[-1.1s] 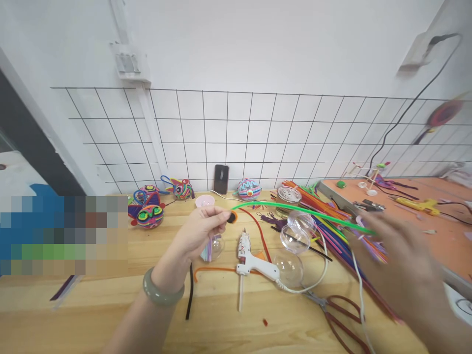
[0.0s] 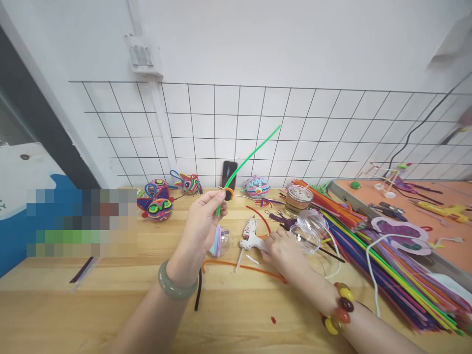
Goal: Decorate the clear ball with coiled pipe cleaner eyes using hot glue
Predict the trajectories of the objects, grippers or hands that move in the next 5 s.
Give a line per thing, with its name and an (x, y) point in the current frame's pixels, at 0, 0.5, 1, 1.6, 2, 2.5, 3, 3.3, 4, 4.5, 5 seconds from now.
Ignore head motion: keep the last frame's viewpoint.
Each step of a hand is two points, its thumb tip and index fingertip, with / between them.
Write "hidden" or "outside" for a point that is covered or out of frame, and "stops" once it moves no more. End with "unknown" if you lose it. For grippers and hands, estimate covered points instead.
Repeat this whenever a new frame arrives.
green pipe cleaner: (247, 159) (296, 199) (258, 231) (282, 215) (283, 218) (282, 218) (282, 220) (280, 221) (307, 276) (285, 276) (267, 278)
black and orange pipe cleaner coil: (228, 195) (260, 221) (272, 235) (264, 225) (266, 227) (268, 229) (268, 232) (265, 230) (265, 226) stops
white hot glue gun: (251, 239) (278, 244) stops
left hand: (227, 193)/(227, 194) (264, 217)/(261, 222) (274, 231)/(272, 237) (273, 226)/(263, 220) (276, 228)/(265, 218) (279, 230)/(269, 225) (278, 228)/(272, 228) (275, 226)/(267, 228) (270, 219)/(264, 223) stops
right hand: (264, 247)/(269, 250) (287, 225)/(278, 219) (283, 228)/(273, 230) (298, 220)/(286, 218) (296, 219)/(292, 224) (294, 218)/(292, 224) (294, 218)/(291, 224) (292, 220)/(290, 227) (288, 229)/(274, 222) (280, 228)/(271, 225) (274, 225)/(269, 229)

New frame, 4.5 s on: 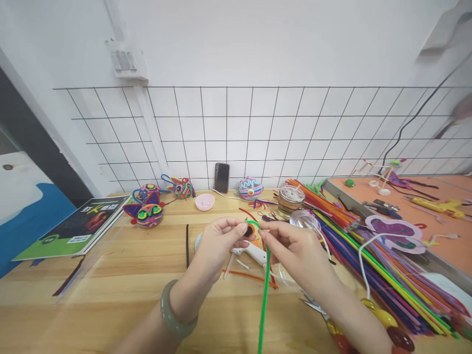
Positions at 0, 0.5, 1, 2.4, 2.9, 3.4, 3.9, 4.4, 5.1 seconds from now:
green pipe cleaner: (266, 285) (247, 288) (245, 286) (237, 285) (249, 286) (250, 286) (283, 278) (303, 196) (333, 197)
black and orange pipe cleaner coil: (249, 231) (249, 231) (252, 232) (252, 228) (251, 231) (253, 232) (227, 212) (218, 207) (233, 217)
left hand: (252, 225)/(248, 228) (251, 225)/(249, 227) (252, 227)/(252, 227) (252, 224)/(255, 224) (252, 226)/(254, 227) (257, 230)/(255, 226) (230, 211)/(227, 208) (218, 203)/(215, 195) (236, 214)/(231, 206)
right hand: (263, 234)/(255, 230) (257, 231)/(253, 235) (257, 231)/(256, 238) (256, 229)/(256, 233) (256, 230)/(256, 238) (255, 231)/(257, 241) (293, 207)/(291, 208) (328, 190)/(333, 190) (346, 203)/(345, 199)

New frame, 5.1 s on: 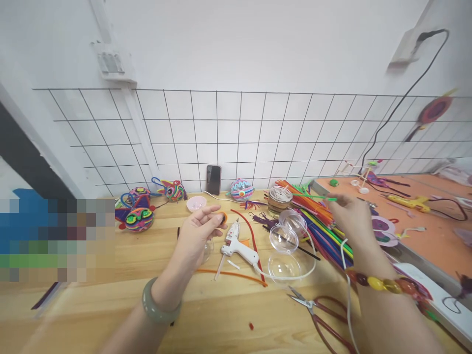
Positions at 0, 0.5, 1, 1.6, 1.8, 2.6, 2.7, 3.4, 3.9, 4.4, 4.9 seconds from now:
green pipe cleaner: (317, 197) (311, 233) stops
black and orange pipe cleaner coil: (222, 218) (214, 213) (204, 207) (198, 206) (216, 219) (223, 230) (224, 230) (224, 230) (234, 232) (241, 238) (242, 240)
red pipe cleaner: (254, 238) (254, 238) (254, 238) (277, 195) (317, 254) (311, 254) (311, 254) (311, 256) (310, 268) (302, 282) (303, 283)
left hand: (224, 216)/(220, 208) (219, 211)/(213, 201) (208, 207)/(201, 195) (199, 203)/(199, 196) (219, 216)/(218, 209) (233, 226)/(228, 224) (234, 227)/(228, 224) (233, 224)/(233, 226) (238, 229)/(240, 235) (247, 244)/(248, 237) (248, 245)/(247, 236)
right hand: (328, 202)/(328, 198) (257, 208)/(256, 210) (243, 200)/(244, 197) (278, 208)/(272, 206) (270, 221)/(267, 227) (273, 217)/(271, 224) (272, 218)/(270, 225) (270, 219)/(269, 227) (264, 222)/(254, 212) (254, 234)/(245, 237) (253, 235)/(245, 240)

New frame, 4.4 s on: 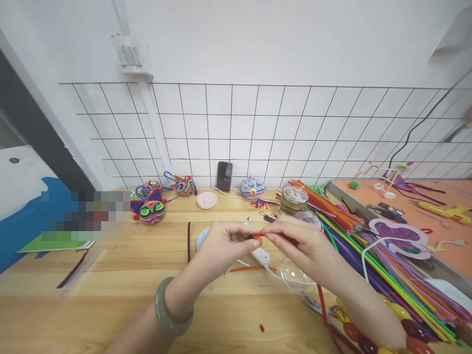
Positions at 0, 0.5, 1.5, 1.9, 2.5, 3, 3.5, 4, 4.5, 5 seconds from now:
black and orange pipe cleaner coil: (257, 238) (258, 240) (259, 242) (255, 234) (251, 228) (250, 224) stops
red pipe cleaner: (319, 288) (320, 290) (320, 290) (260, 227) (286, 279) (236, 268) (238, 254) (238, 251) (238, 251) (235, 249)
left hand: (264, 245)/(264, 237) (264, 245)/(263, 236) (263, 240)/(264, 241) (259, 230)/(257, 232) (251, 223)/(253, 224) (250, 220)/(250, 220) stops
right hand: (271, 235)/(261, 237) (270, 236)/(261, 240) (271, 236)/(262, 242) (273, 230)/(266, 238) (269, 230)/(262, 242) (256, 228)/(254, 230) (255, 228)/(254, 227) stops

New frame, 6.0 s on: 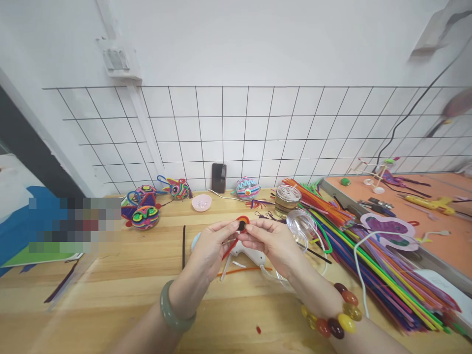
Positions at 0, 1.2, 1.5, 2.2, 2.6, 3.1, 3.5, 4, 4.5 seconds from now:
black and orange pipe cleaner coil: (242, 225) (240, 225) (241, 225) (244, 225) (242, 226) (244, 226) (244, 226) (235, 219) (216, 207)
white hot glue gun: (248, 252) (248, 252) (248, 252) (248, 252) (248, 252) (248, 252) (248, 252) (248, 252) (240, 243)
red pipe cleaner: (229, 250) (229, 248) (230, 247) (189, 273) (190, 256) (190, 250) (191, 248) (222, 245) (214, 310)
left hand: (240, 223)/(245, 222) (240, 222)/(241, 220) (241, 223)/(241, 221) (248, 226)/(249, 223) (249, 232)/(246, 223) (245, 229)/(245, 222) (246, 230)/(247, 221) (238, 220)/(237, 220) (218, 207)/(216, 204)
right hand: (246, 226)/(245, 227) (247, 223)/(244, 224) (247, 222)/(245, 225) (246, 222)/(244, 223) (247, 223)/(245, 227) (247, 221)/(245, 222) (247, 222)/(245, 224) (250, 219)/(247, 219) (245, 249)/(240, 249)

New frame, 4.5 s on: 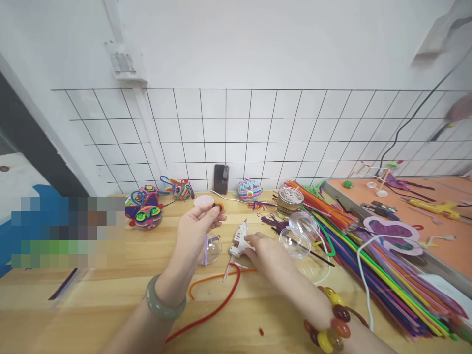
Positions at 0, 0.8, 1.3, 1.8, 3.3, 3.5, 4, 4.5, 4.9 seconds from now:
black and orange pipe cleaner coil: (219, 207) (222, 209) (210, 204) (215, 206) (210, 209) stops
white hot glue gun: (243, 244) (242, 246) (251, 217) (276, 202) (262, 219) stops
right hand: (248, 250)/(242, 250) (263, 258)/(252, 246) (257, 228)/(255, 217) (267, 215)/(262, 217) (257, 238)/(271, 265) (256, 237)/(271, 264) (257, 237)/(272, 263) (257, 236)/(271, 265) (257, 238)/(273, 267)

